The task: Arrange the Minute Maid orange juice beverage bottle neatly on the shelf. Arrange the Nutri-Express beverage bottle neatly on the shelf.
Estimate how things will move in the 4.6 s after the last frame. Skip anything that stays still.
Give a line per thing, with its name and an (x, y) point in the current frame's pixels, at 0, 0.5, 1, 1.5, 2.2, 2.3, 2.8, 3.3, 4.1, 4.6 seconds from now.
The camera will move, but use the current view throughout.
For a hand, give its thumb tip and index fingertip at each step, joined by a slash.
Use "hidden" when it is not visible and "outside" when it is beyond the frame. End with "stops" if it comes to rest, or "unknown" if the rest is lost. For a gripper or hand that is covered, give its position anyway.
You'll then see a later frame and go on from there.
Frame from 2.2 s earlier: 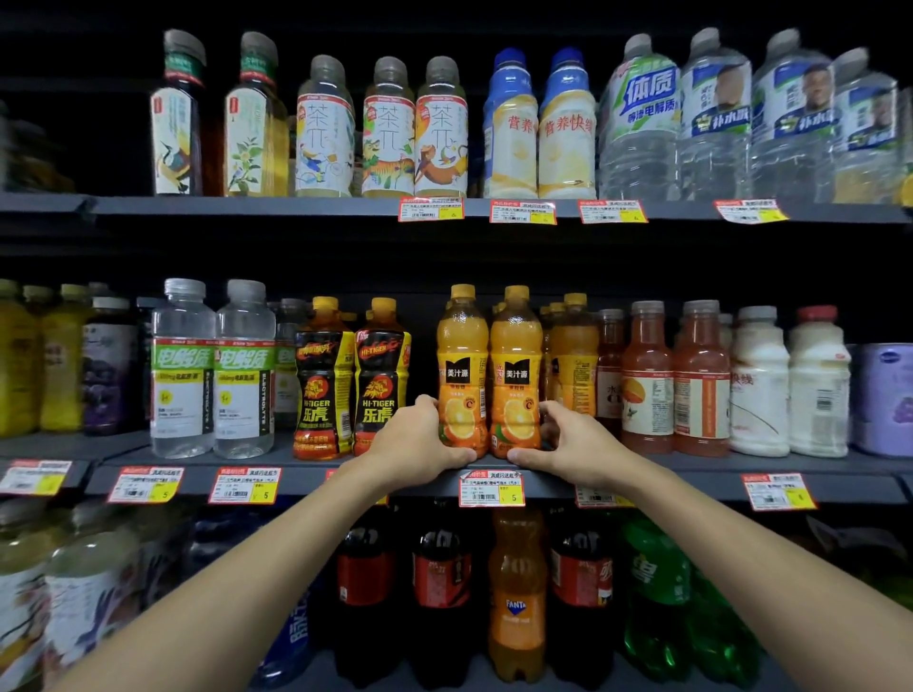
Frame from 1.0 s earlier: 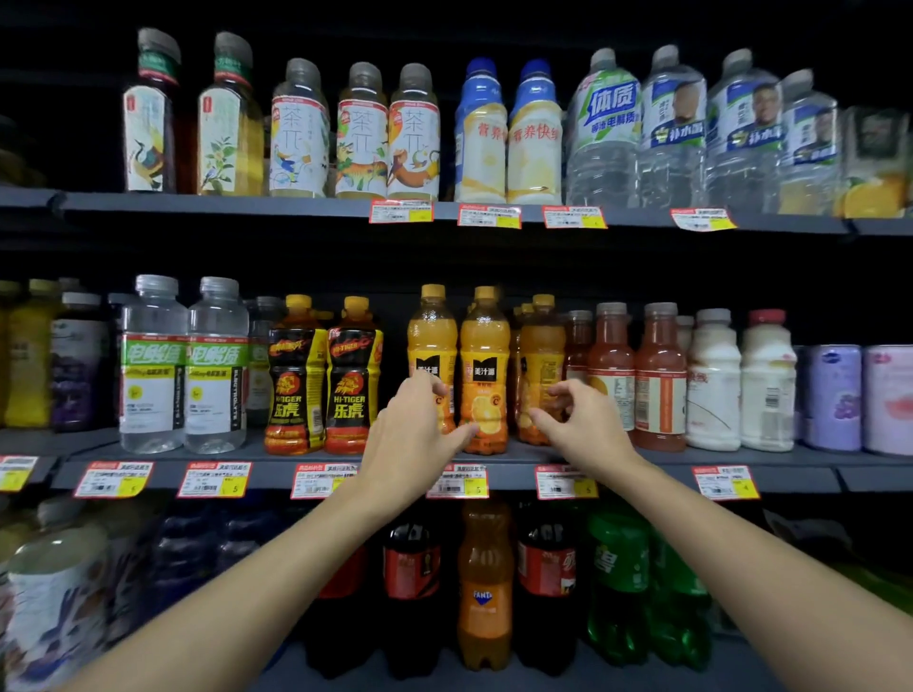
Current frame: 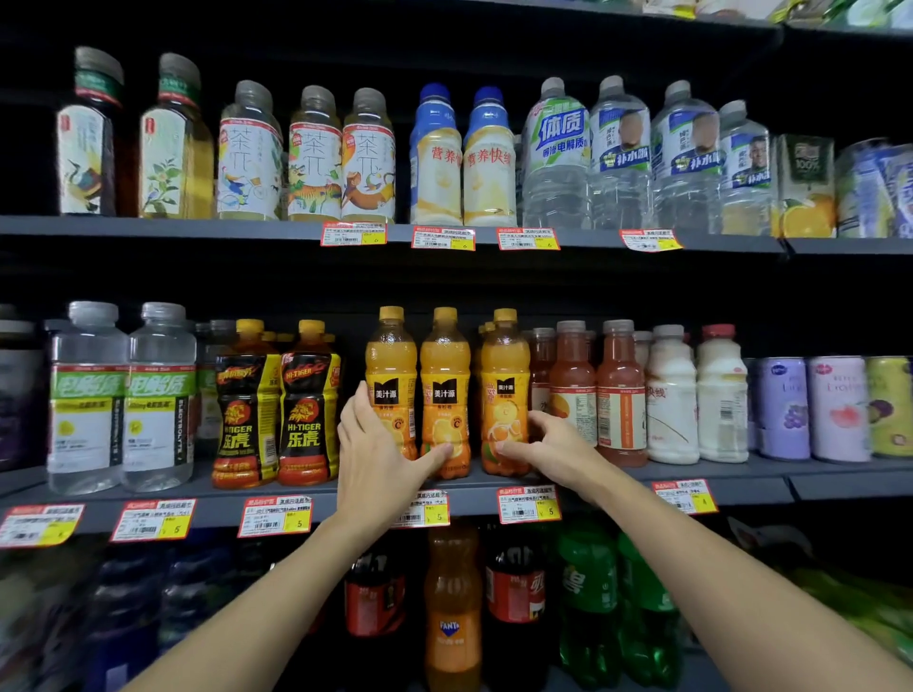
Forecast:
left hand: (450, 444)/(362, 382) (451, 444)/(366, 381) (450, 446)/(365, 381) (447, 460)/(363, 383) (437, 458)/(359, 382) (431, 458)/(363, 386) (425, 458)/(364, 390) (411, 452)/(387, 406) (439, 434)/(424, 398) (607, 433)/(578, 402)
right hand: (494, 447)/(506, 425) (477, 444)/(518, 427) (487, 463)/(502, 433) (493, 480)/(505, 433) (485, 445)/(517, 410) (483, 443)/(511, 418) (476, 459)/(507, 430) (518, 440)/(521, 429) (549, 444)/(538, 429) (615, 421)/(651, 405)

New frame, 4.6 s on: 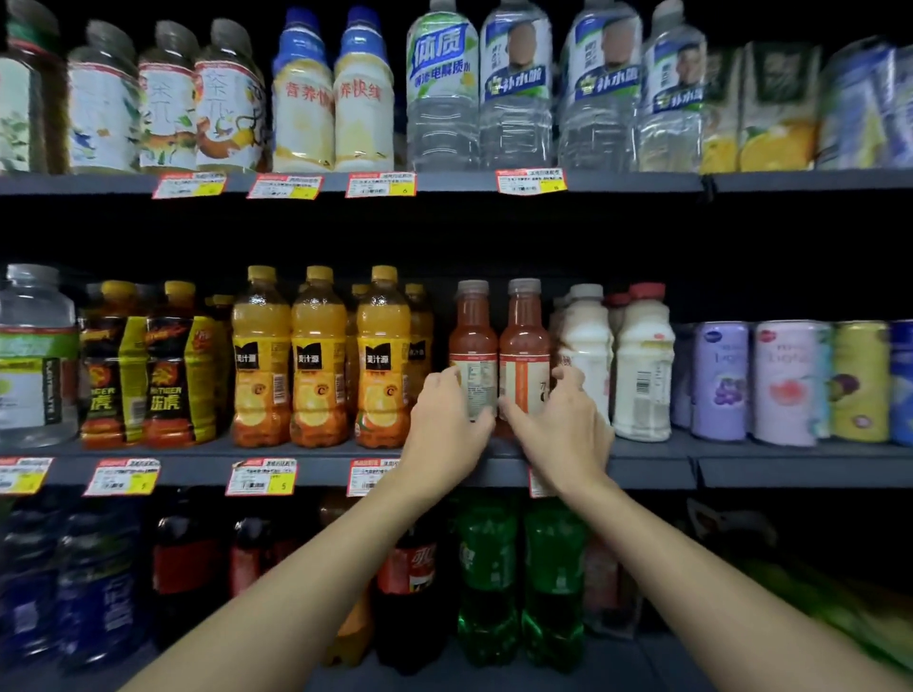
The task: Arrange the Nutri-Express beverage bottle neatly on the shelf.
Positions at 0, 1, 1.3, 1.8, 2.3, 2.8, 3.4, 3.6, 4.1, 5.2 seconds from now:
left hand: (489, 404)/(465, 370) (501, 413)/(457, 385) (495, 416)/(451, 385) (489, 423)/(450, 384) (476, 446)/(451, 385) (479, 442)/(447, 386) (479, 438)/(452, 409) (481, 437)/(452, 408) (481, 440)/(452, 413) (601, 404)/(549, 359)
right hand: (503, 392)/(553, 374) (515, 416)/(554, 387) (501, 422)/(532, 403) (507, 419)/(545, 392) (510, 448)/(532, 398) (508, 443)/(533, 405) (517, 445)/(532, 409) (516, 443)/(530, 408) (510, 442)/(531, 412) (624, 397)/(664, 400)

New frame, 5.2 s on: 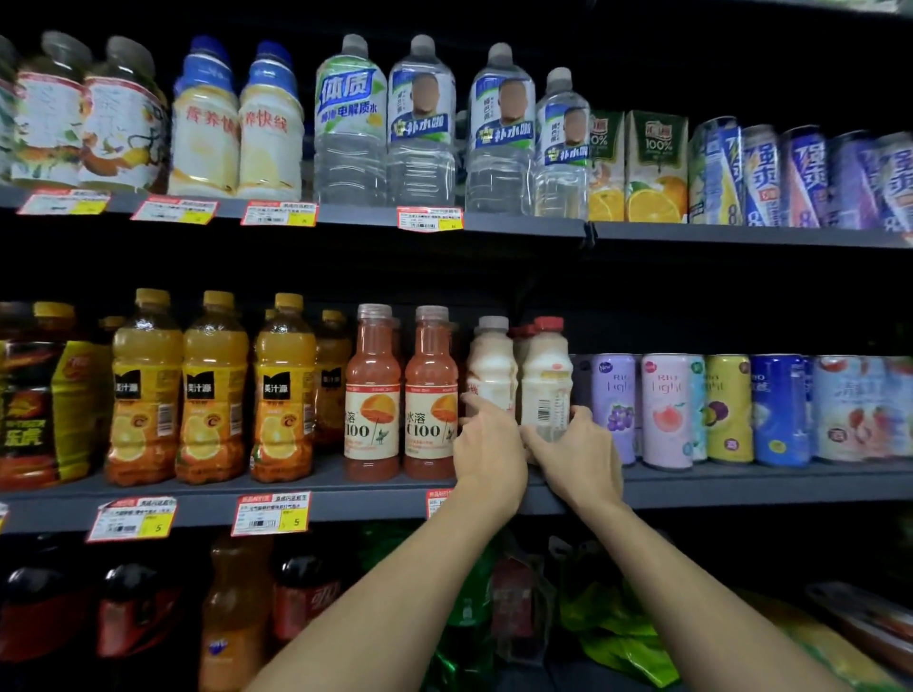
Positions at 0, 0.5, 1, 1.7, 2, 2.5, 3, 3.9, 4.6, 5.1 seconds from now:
left hand: (505, 431)/(457, 387) (523, 439)/(485, 410) (522, 444)/(490, 426) (528, 441)/(485, 427) (527, 446)/(487, 438) (526, 466)/(485, 437) (527, 466)/(484, 436) (530, 463)/(483, 436) (511, 467)/(479, 445) (433, 645)/(406, 607)
right hand: (526, 424)/(565, 426) (534, 430)/(574, 427) (540, 441)/(572, 430) (555, 441)/(572, 431) (542, 456)/(577, 433) (547, 478)/(571, 423) (545, 476)/(575, 417) (545, 471)/(573, 419) (552, 471)/(582, 456) (466, 613)/(499, 591)

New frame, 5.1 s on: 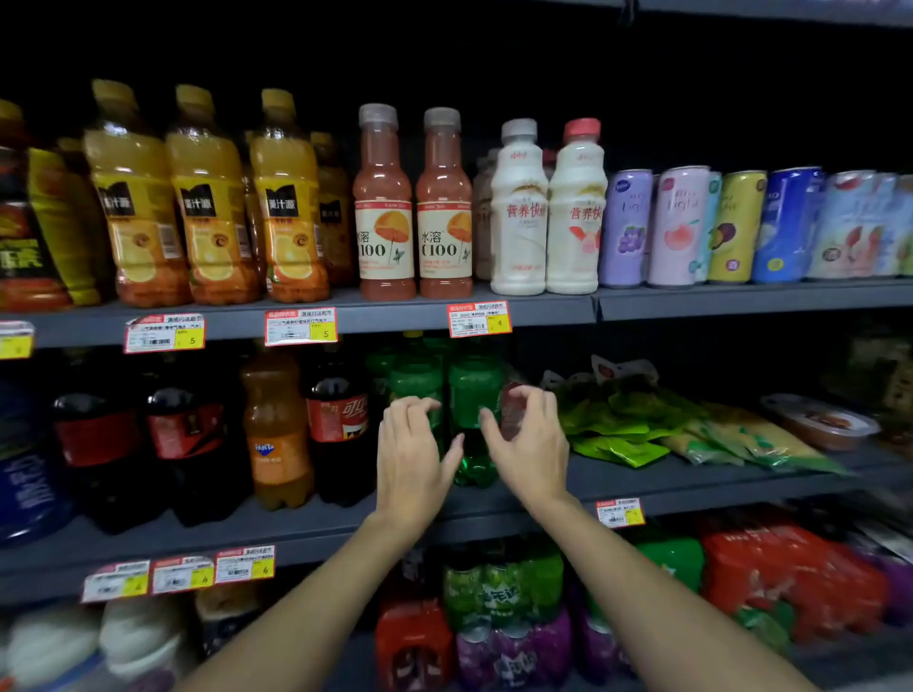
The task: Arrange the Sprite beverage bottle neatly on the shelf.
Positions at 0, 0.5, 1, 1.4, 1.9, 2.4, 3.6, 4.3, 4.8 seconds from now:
green Sprite bottle: (417, 392) (416, 409) (419, 412) (422, 418) (421, 419) (415, 419) (420, 419) stops
green Sprite bottle: (476, 394) (478, 405) (487, 408) (485, 413) stops
left hand: (457, 436)/(431, 408) (445, 471)/(384, 442) (446, 475)/(389, 453) (441, 489)/(413, 451) (451, 481)/(399, 454) (453, 482)/(383, 468) (448, 500)/(389, 457) (438, 506)/(405, 454) (439, 505)/(401, 454)
right hand: (484, 411)/(512, 395) (455, 462)/(507, 435) (461, 472)/(513, 444) (456, 484)/(509, 451) (458, 479)/(509, 450) (458, 481)/(505, 452) (471, 503)/(486, 455) stops

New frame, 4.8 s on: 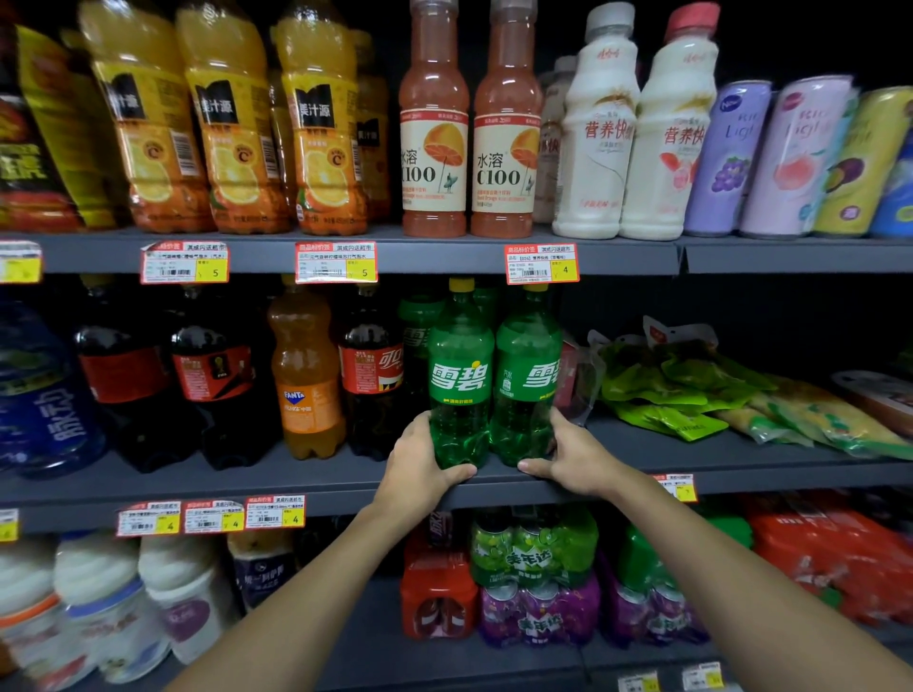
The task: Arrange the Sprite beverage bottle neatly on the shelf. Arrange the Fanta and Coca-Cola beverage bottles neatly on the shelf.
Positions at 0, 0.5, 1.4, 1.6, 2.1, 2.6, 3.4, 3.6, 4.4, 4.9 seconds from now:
left hand: (476, 467)/(436, 411) (462, 469)/(422, 412) (462, 462)/(434, 414) (462, 462)/(432, 415) (379, 435)/(359, 415) (330, 446)/(272, 428) (341, 445)/(292, 450) (330, 446)/(285, 448) (324, 462)/(273, 446) (320, 459)/(276, 441)
right hand: (515, 465)/(531, 412) (511, 465)/(541, 420) (496, 460)/(549, 431) (499, 463)/(549, 431) (503, 448)/(550, 438) (355, 452)/(409, 426) (351, 441)/(409, 425) (354, 447)/(405, 433) (337, 464)/(404, 425) (343, 469)/(401, 429)

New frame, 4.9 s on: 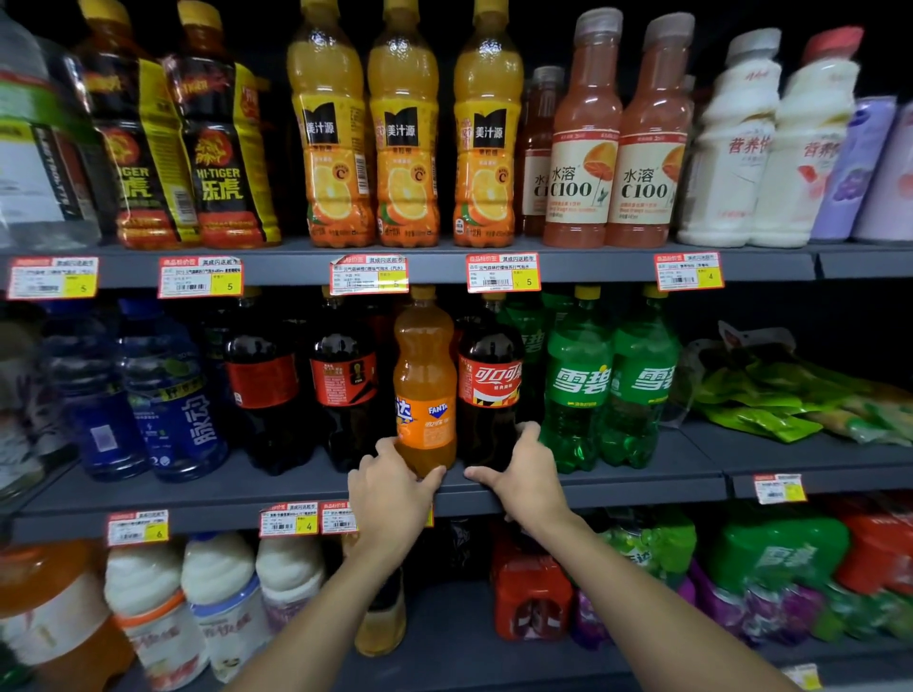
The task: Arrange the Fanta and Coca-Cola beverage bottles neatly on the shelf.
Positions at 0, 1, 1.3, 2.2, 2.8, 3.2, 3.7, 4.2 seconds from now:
left hand: (443, 462)/(398, 444) (444, 466)/(398, 426) (440, 465)/(397, 432) (436, 466)/(403, 436) (434, 467)/(403, 436) (435, 466)/(400, 431) (436, 470)/(400, 437) (333, 449)/(316, 450)
right hand: (466, 471)/(513, 432) (487, 466)/(515, 405) (487, 468)/(509, 417) (490, 468)/(518, 415) (492, 469)/(518, 418) (490, 468)/(517, 419) (484, 467)/(520, 415) (405, 461)/(433, 457)

